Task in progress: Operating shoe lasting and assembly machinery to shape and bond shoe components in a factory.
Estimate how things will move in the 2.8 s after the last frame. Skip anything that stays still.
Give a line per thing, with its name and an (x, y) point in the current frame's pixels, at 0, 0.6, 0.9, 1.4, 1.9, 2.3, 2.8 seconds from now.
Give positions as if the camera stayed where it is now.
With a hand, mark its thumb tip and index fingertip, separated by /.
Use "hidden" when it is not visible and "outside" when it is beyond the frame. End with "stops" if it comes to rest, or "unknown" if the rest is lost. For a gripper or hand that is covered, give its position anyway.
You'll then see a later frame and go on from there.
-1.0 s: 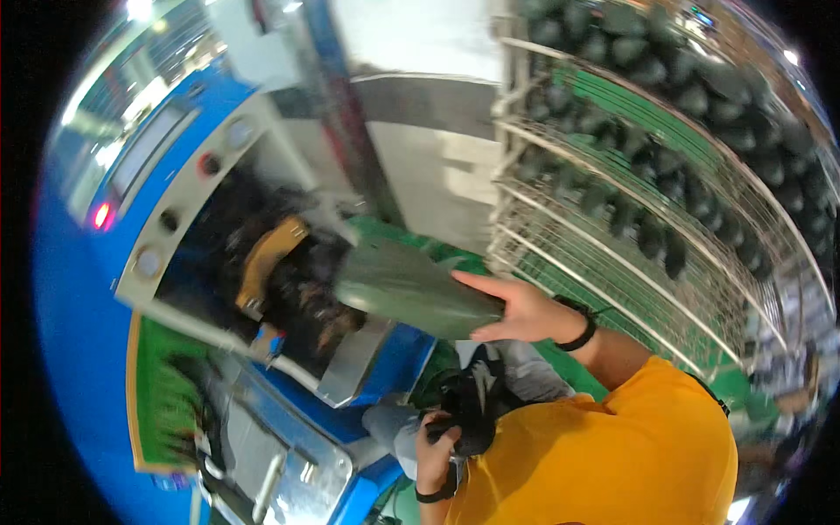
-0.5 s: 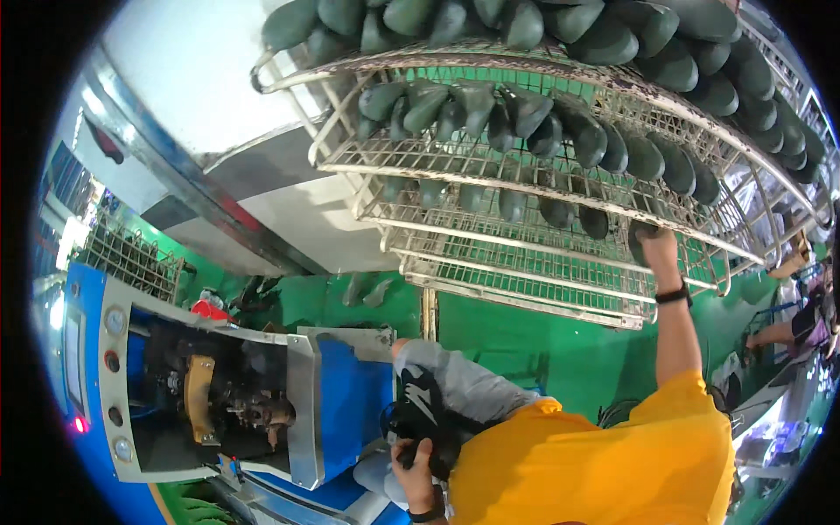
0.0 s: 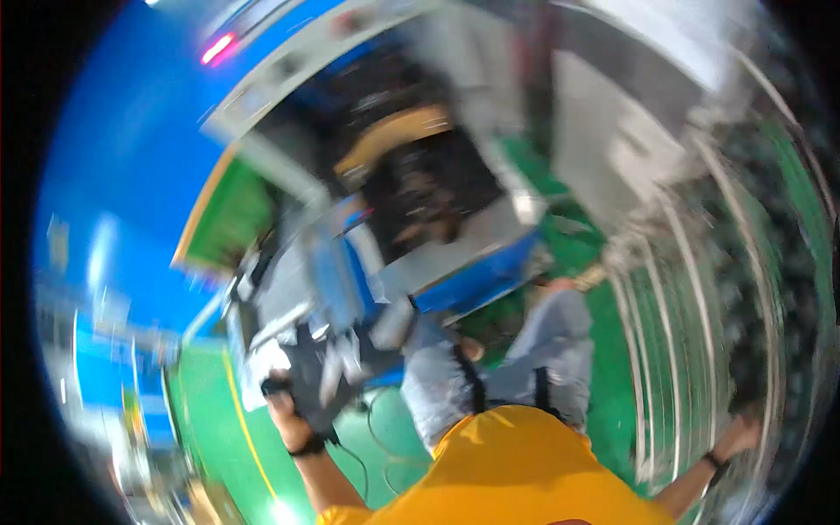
black sneaker with white logo: (322, 371) (253, 375) stops
black sneaker on a last: hidden (262, 271) (270, 275) (288, 295) (480, 358) (542, 388) (524, 393)
left hand: (288, 394)/(285, 370) (286, 330)/(261, 329) (283, 280)/(259, 297) (305, 316)/(320, 305) (479, 380)/(471, 339) (516, 395)/(514, 396) (504, 429)/(506, 437)
right hand: (750, 399)/(758, 397) (583, 325)/(582, 318) (589, 339)/(589, 329) (486, 343)/(480, 312) (491, 325)/(470, 304) (552, 351)/(529, 367) (561, 395)/(555, 360)

